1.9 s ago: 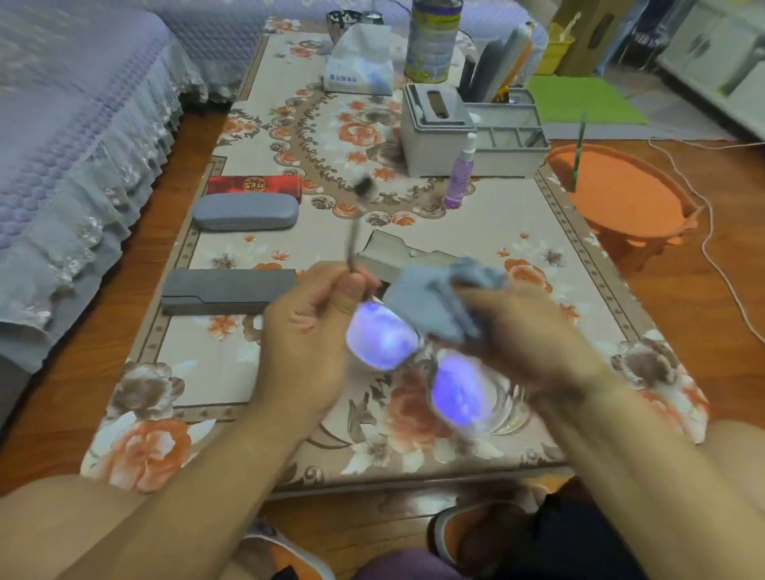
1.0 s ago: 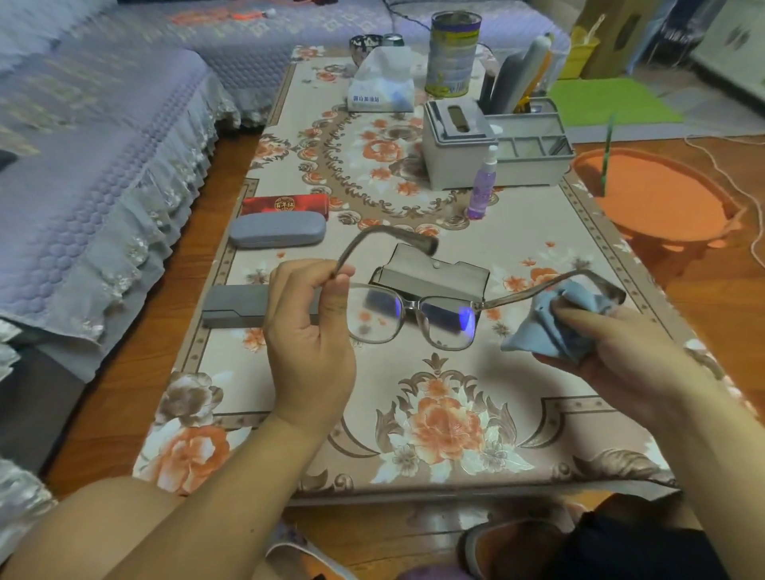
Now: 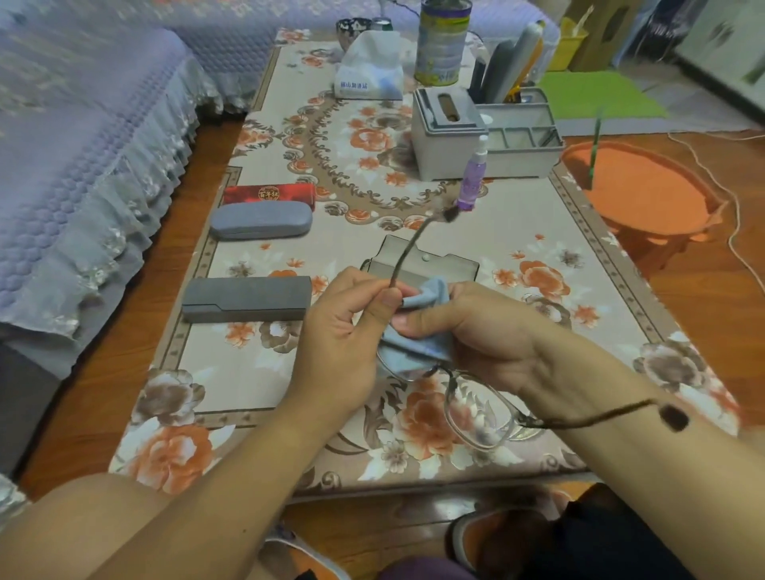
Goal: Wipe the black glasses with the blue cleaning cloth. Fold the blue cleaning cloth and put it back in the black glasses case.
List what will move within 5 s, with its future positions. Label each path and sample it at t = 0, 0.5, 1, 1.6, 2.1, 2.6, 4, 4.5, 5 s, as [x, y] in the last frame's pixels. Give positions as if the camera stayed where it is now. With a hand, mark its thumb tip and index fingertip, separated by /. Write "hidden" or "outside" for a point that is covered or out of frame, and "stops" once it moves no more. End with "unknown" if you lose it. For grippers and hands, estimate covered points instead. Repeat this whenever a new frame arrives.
black-framed glasses: [448, 377] [436, 343] [434, 341] [402, 346] [385, 354] [591, 294] [583, 291] stops
blue cleaning cloth: [416, 335] [532, 268] [608, 240] [577, 268] [465, 379] [644, 364] [395, 353] [422, 342] [418, 363]
left hand: [395, 287]/[416, 288] [356, 271]/[376, 272] [410, 321]/[408, 314] [331, 388]/[348, 378] [365, 409]/[349, 436] [526, 314]/[522, 299] [360, 283]/[360, 279] [366, 299]/[381, 308] [374, 315]/[400, 305]
right hand: [397, 333]/[382, 317] [520, 261]/[520, 244] [591, 236]/[579, 232] [566, 265]/[556, 260] [439, 382]/[458, 399] [651, 350]/[644, 369] [391, 339]/[423, 350] [450, 291]/[431, 287] [465, 322]/[431, 319]

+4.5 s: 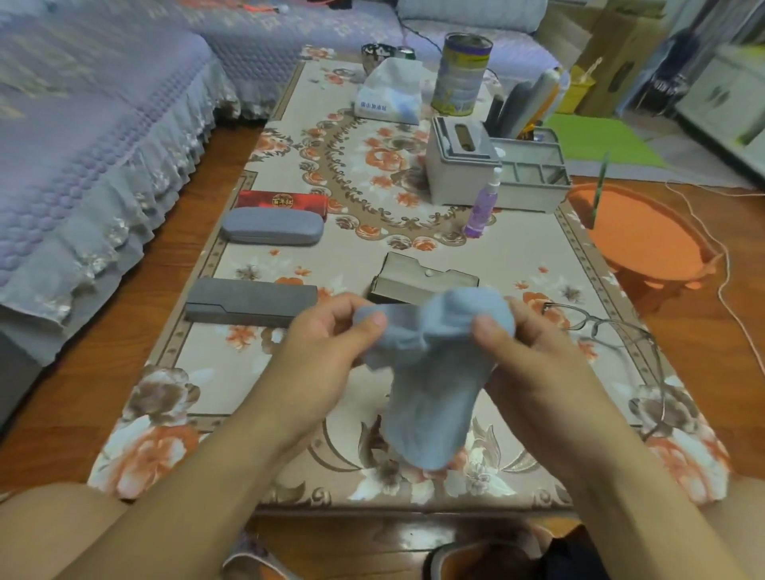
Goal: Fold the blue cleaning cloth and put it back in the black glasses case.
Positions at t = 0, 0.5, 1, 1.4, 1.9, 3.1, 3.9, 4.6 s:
blue cleaning cloth: [433, 365] [424, 385] [439, 338] [436, 337] [434, 326] [433, 335] [445, 336] [433, 352]
left hand: [380, 316]/[395, 327] [385, 333]/[410, 326] [377, 308]/[345, 196] [385, 300]/[404, 279] [365, 300]/[415, 290] [382, 335]/[393, 295] [377, 320]/[407, 292] [364, 339]/[404, 349]
right hand: [467, 317]/[446, 311] [476, 349]/[440, 342] [517, 337]/[520, 245] [506, 303]/[502, 292] [505, 313]/[485, 308] [486, 347]/[482, 301] [517, 334]/[511, 310] [490, 344]/[482, 350]

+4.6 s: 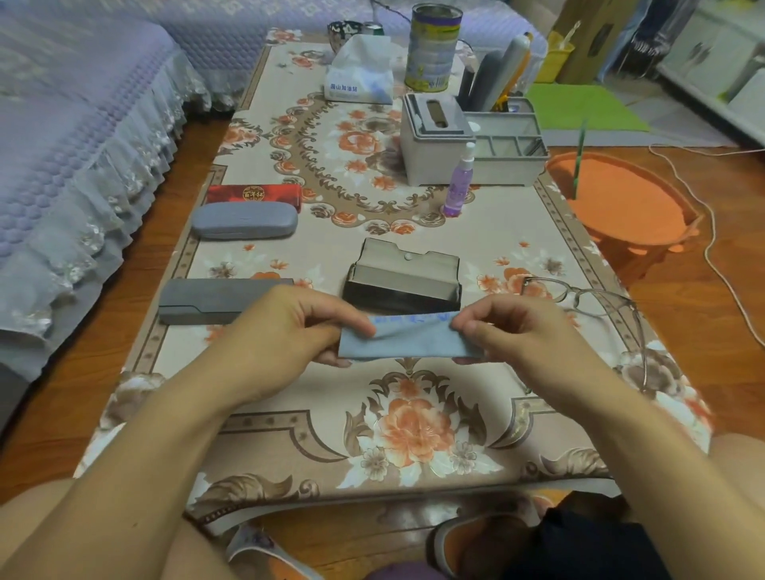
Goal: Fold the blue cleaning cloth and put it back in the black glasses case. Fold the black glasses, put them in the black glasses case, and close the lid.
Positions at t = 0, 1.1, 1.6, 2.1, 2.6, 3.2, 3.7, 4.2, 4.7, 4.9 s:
black-framed glasses: [576, 301] [576, 301] [572, 298] [479, 283] [467, 282] [435, 296] [464, 295] [484, 323] [475, 325] [474, 324]
blue cleaning cloth: [409, 336] [409, 293] hidden hidden hidden [406, 292] stops
left hand: [338, 329]/[376, 337] [364, 276]/[367, 274] [404, 325]/[419, 326] [399, 305]/[417, 321] [393, 322]/[396, 326] [352, 284]/[367, 290] [398, 309]/[407, 318] [433, 355]/[419, 394] [430, 368]/[408, 384] [426, 368]/[406, 380]
right hand: [466, 324]/[457, 330] [451, 289]/[449, 282] [626, 322]/[625, 341] [578, 282]/[552, 286] [565, 283]/[537, 281] [501, 338]/[489, 350] [532, 313]/[513, 322] [534, 314]/[505, 325] [480, 336]/[459, 324] [474, 338]/[464, 331]

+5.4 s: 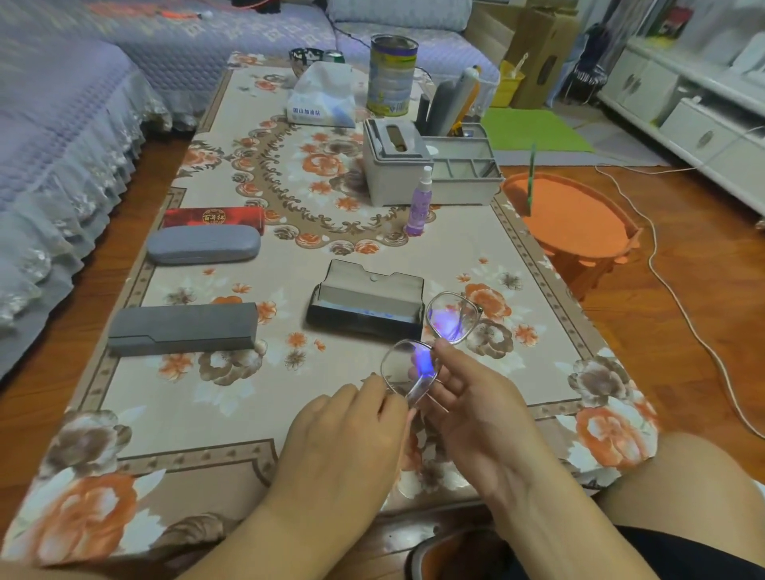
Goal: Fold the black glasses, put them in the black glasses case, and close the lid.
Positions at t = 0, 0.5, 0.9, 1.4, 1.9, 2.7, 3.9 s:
black-framed glasses: [430, 347] [399, 254] [353, 298] [357, 307] [369, 307] hidden hidden
black glasses case: [367, 301] [367, 301] [367, 301] [367, 301] [372, 299] [338, 302] [191, 287]
pale purple glasses case: [203, 244] [203, 244] [203, 244] [203, 244] [203, 244] [203, 244] [186, 243]
left hand: [402, 412]/[385, 425] [330, 339]/[319, 305] [324, 332]/[308, 290] [329, 341]/[315, 300] [331, 348]/[316, 302] [145, 317]/[140, 294] [145, 282]/[103, 238]
right hand: [432, 344]/[416, 346] [401, 256]/[405, 253] [361, 300]/[361, 299] [369, 296]/[369, 299] [424, 239]/[419, 256] [375, 330]/[374, 307] [204, 261]/[201, 220]

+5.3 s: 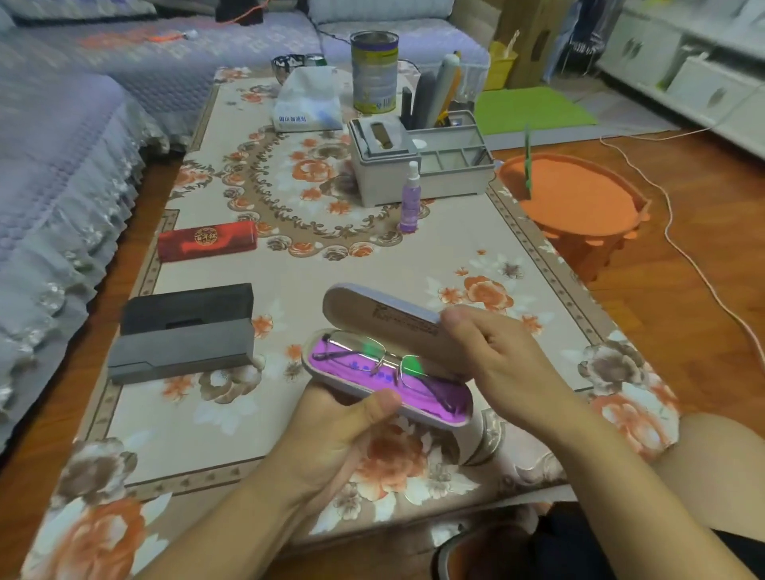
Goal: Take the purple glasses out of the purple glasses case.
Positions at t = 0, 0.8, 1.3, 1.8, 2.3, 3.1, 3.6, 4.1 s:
pale purple glasses case: [392, 359] [349, 337] [312, 355] [276, 363] [277, 353] [258, 365] stops
thin metal-framed purple glasses: [385, 364] [385, 364] [291, 365] [242, 377] [315, 357] [420, 344] [439, 353] [473, 384]
left hand: [416, 404]/[409, 357] [336, 374]/[292, 290] [285, 395]/[248, 319] [252, 415]/[197, 334] [228, 383]/[244, 332] [368, 377]/[388, 360] [361, 349]/[373, 337] [390, 384]/[422, 367]
right hand: [447, 308]/[442, 351] [424, 306]/[415, 311] [357, 334]/[345, 330] [322, 329]/[310, 329] [400, 330]/[388, 330] [500, 341]/[492, 336] [542, 331]/[516, 338] [523, 342]/[510, 352]

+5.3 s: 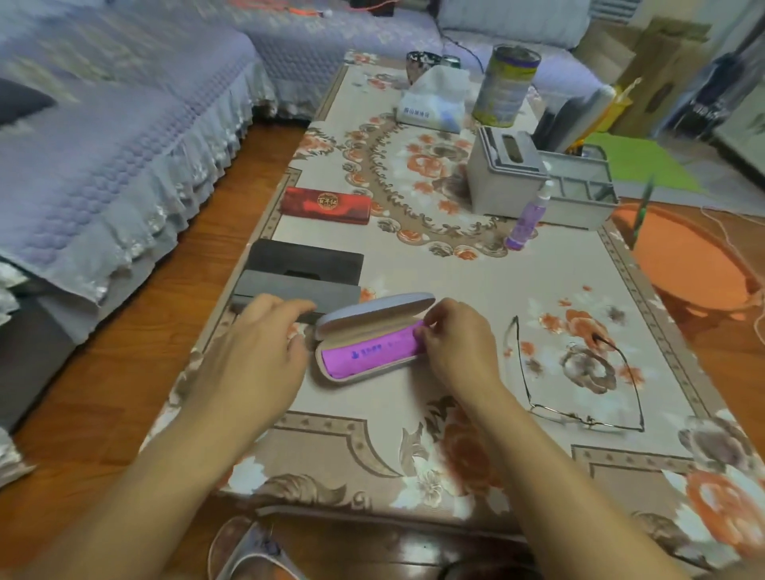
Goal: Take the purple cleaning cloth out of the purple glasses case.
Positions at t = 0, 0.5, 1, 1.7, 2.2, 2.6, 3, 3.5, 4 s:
thin metal-framed purple glasses: [586, 416] [586, 416] [586, 416] [586, 416] [586, 416] [603, 392] [636, 371] [595, 375] [522, 352]
purple cleaning cloth: [373, 353] [512, 338] outside [625, 351] [451, 392] [488, 388] stops
left hand: [299, 327]/[314, 295] [459, 356]/[459, 332] [631, 356]/[638, 369] [480, 290]/[479, 294] [342, 420]/[362, 403] [419, 405]/[454, 391] [470, 409]/[488, 386] [546, 403]/[538, 373] [463, 356]/[477, 348]
right hand: [420, 323]/[424, 321] [494, 311]/[489, 325] [635, 363]/[632, 328] [545, 345]/[551, 341] [555, 381]/[549, 373] [539, 376]/[548, 396] [634, 338]/[651, 369] [651, 332]/[651, 354] [609, 332]/[599, 332]

